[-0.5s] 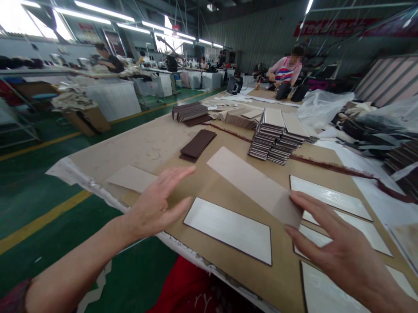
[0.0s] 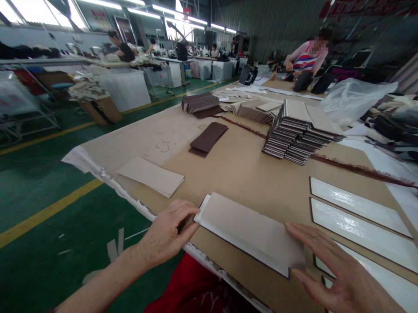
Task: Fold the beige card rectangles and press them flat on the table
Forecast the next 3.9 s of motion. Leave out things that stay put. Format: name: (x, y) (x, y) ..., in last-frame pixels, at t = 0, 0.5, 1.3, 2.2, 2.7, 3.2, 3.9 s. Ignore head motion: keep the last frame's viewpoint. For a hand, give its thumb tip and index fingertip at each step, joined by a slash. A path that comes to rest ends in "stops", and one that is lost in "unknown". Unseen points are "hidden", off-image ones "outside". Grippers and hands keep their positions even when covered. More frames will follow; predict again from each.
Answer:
beige card rectangle: (250, 231) (243, 228) (242, 228) (238, 228) stops
left hand: (197, 222)/(200, 215) (195, 222)/(200, 215) (195, 222)/(205, 216) (196, 223)/(205, 217) (199, 224)/(205, 218) (198, 222)/(203, 218) (215, 244)/(228, 220)
right hand: (296, 261)/(288, 225) (287, 259)/(278, 225) (284, 256)/(274, 226) (287, 262)/(271, 229) (283, 269)/(271, 233) (281, 269)/(270, 235) (259, 269)/(253, 233)

